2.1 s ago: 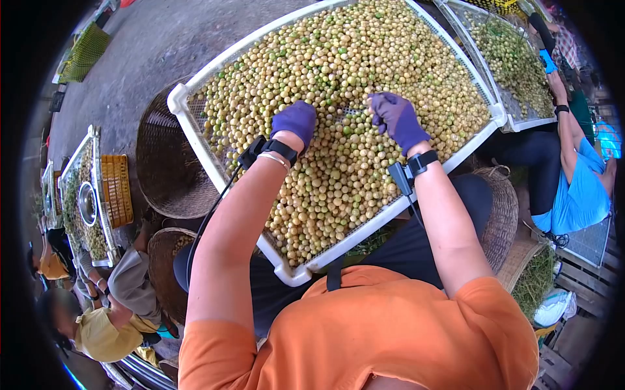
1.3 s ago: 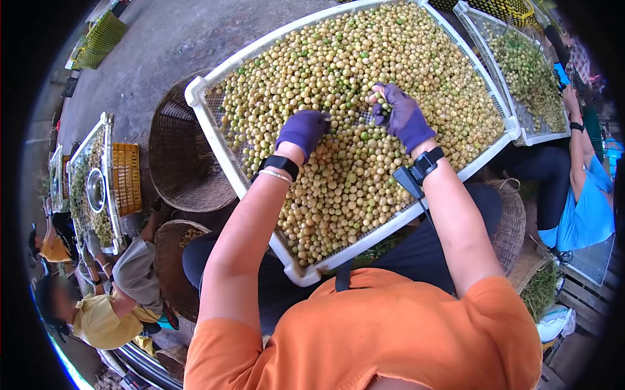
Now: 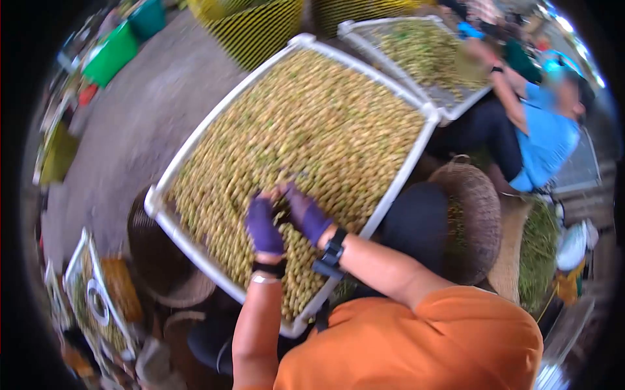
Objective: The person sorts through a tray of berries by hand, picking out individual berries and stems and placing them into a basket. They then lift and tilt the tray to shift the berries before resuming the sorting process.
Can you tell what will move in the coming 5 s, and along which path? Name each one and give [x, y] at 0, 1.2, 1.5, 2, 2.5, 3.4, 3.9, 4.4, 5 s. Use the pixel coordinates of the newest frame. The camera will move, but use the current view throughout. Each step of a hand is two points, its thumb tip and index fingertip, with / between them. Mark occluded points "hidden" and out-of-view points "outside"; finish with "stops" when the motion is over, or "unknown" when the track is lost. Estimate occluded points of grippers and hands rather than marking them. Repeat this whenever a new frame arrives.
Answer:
left hand: [264, 201]/[274, 195] [302, 211]/[296, 197] [288, 216]/[282, 207] [295, 223]/[287, 214] [275, 179]/[270, 180] [280, 181]/[278, 178] [252, 188]/[249, 187] [278, 215]/[274, 216] [280, 150]/[278, 143]
right hand: [286, 184]/[276, 196] [495, 196]/[501, 188] [407, 128]/[388, 113] [301, 211]/[288, 193] [303, 184]/[301, 172] [310, 160]/[312, 151] [289, 174]/[291, 173] [308, 141]/[307, 132] [312, 139]/[311, 134]

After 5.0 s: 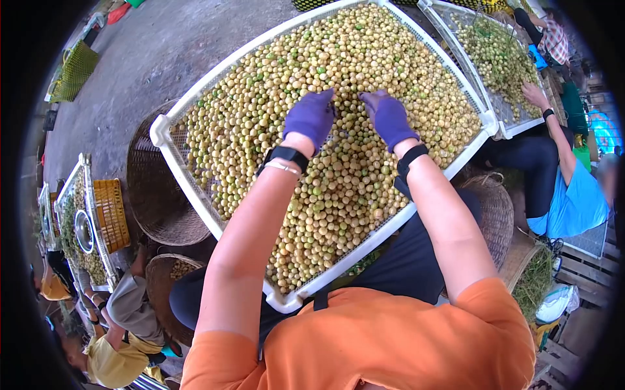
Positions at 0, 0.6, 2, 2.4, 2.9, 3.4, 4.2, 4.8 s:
left hand: [328, 106]/[327, 97] [342, 105]/[342, 104] [320, 137]/[319, 135] [321, 139]/[314, 139] [300, 128]/[304, 130] [315, 140]/[313, 137] [291, 114]/[289, 115] [295, 113]/[291, 113]
right hand: [365, 104]/[365, 98] [362, 103]/[364, 99] [343, 119]/[346, 115] [332, 133]/[327, 130] [328, 140]/[326, 138] [333, 127]/[337, 123] [332, 117]/[330, 116] [364, 107]/[355, 105]

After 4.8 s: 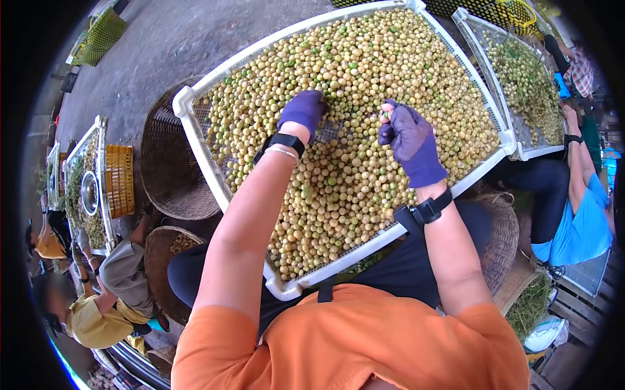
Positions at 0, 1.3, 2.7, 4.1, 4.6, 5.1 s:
handful of green berries: [385, 117] [379, 118] [365, 112] hidden hidden hidden
left hand: [322, 104]/[318, 103] [318, 101]/[323, 101] [319, 125]/[314, 127] [303, 125]/[300, 125] [312, 129]/[313, 127] [282, 126]/[286, 127]
right hand: [393, 106]/[384, 103] [383, 109]/[376, 111] [373, 106]/[363, 102] [331, 141]/[338, 139] [349, 105]/[350, 107] [331, 123]/[328, 120]

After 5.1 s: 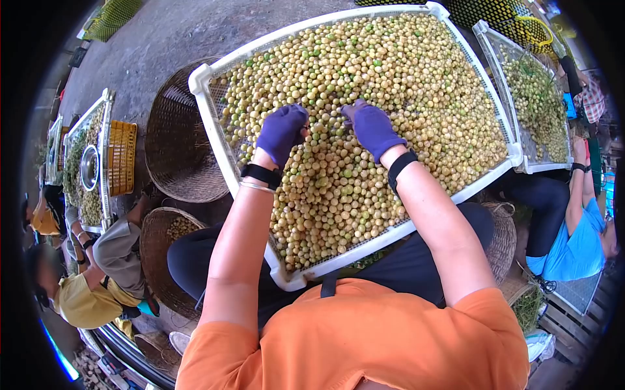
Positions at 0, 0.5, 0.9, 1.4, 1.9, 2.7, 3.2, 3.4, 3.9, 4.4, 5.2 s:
handful of green berries: hidden hidden hidden [376, 116] [367, 131] [371, 135] [392, 148] [400, 142] hidden hidden [398, 185]
small bunch of green berries and stems: hidden hidden hidden [322, 138] [305, 135] hidden hidden hidden hidden hidden [307, 151]
left hand: [305, 113]/[308, 115] [310, 138]/[302, 140] [340, 130]/[332, 130] [325, 126]/[328, 130] [298, 125]/[309, 119] [288, 115]/[291, 116] [315, 134]/[314, 134] [317, 140]/[318, 138] [329, 138]/[321, 136] [316, 141]/[312, 140] [316, 147]/[319, 145]
right hand: [352, 116]/[349, 113] [358, 109]/[363, 106] [349, 118]/[342, 114] [386, 99]/[367, 103] [384, 113]/[361, 115] [376, 122]/[363, 121] [396, 137]/[384, 128] [408, 128]/[395, 121] [356, 115]/[356, 110] [342, 133]/[349, 132] [390, 191]/[385, 184]

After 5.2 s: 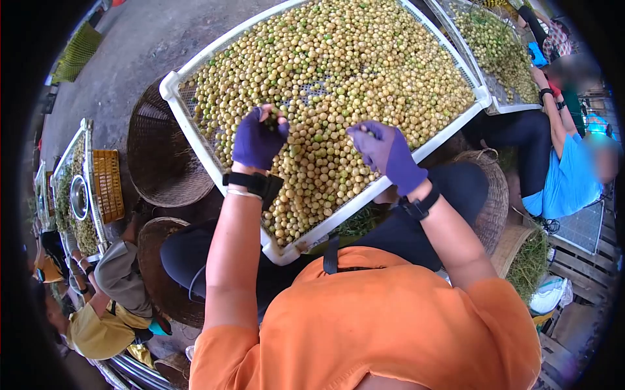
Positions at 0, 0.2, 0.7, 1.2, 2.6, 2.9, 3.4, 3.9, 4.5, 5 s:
white mesh tray of berries: [327, 102] [327, 102] [327, 102] [327, 102] [328, 78] [347, 76] [348, 86] [358, 91] [356, 91] [359, 83]
handful of green berries: [363, 131] [332, 146] [434, 177] [506, 208] hidden hidden hidden hidden hidden hidden
small bunch of green berries and stems: [272, 119] [299, 138] hidden hidden hidden hidden hidden hidden hidden hidden
left hand: [280, 114]/[283, 112] [280, 126]/[290, 127] [384, 192]/[376, 156] [293, 144]/[287, 115] [245, 163]/[246, 166] [303, 180]/[307, 181] [380, 188]/[387, 192] [278, 151]/[258, 136] [301, 185]/[264, 158] [342, 152]/[351, 136]
right hand: [356, 138]/[352, 134] [340, 127]/[325, 133] [341, 152]/[339, 148] [510, 198]/[506, 193] [406, 159]/[429, 135] [418, 195]/[422, 167] [439, 179]/[442, 166] [423, 152]/[424, 144] [440, 127]/[441, 128] [419, 122]/[419, 122]

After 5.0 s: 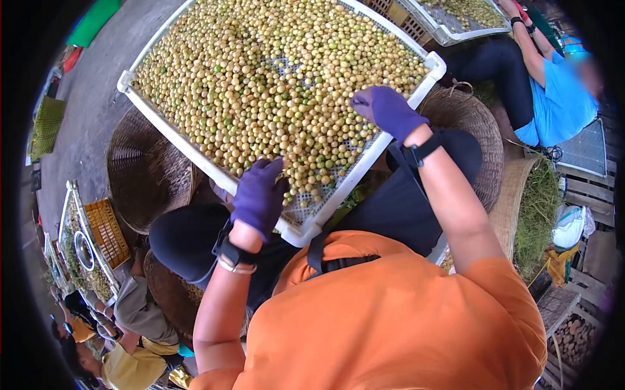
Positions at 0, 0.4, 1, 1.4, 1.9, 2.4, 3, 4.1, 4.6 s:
left hand: [280, 182]/[282, 162] [320, 155]/[314, 154] [285, 169]/[281, 158] [306, 186]/[305, 179] [323, 177]/[318, 176] [291, 177]/[287, 174] [287, 186]/[283, 185] [279, 182]/[280, 180] [282, 182]/[279, 173]
right hand: [354, 109]/[354, 105] [378, 113]/[375, 102] [379, 119]/[370, 110] [361, 161]/[360, 153] [349, 161]/[349, 157] [348, 157]/[350, 158] [347, 157]/[348, 156] [329, 158]/[332, 155] [328, 156]/[331, 154]

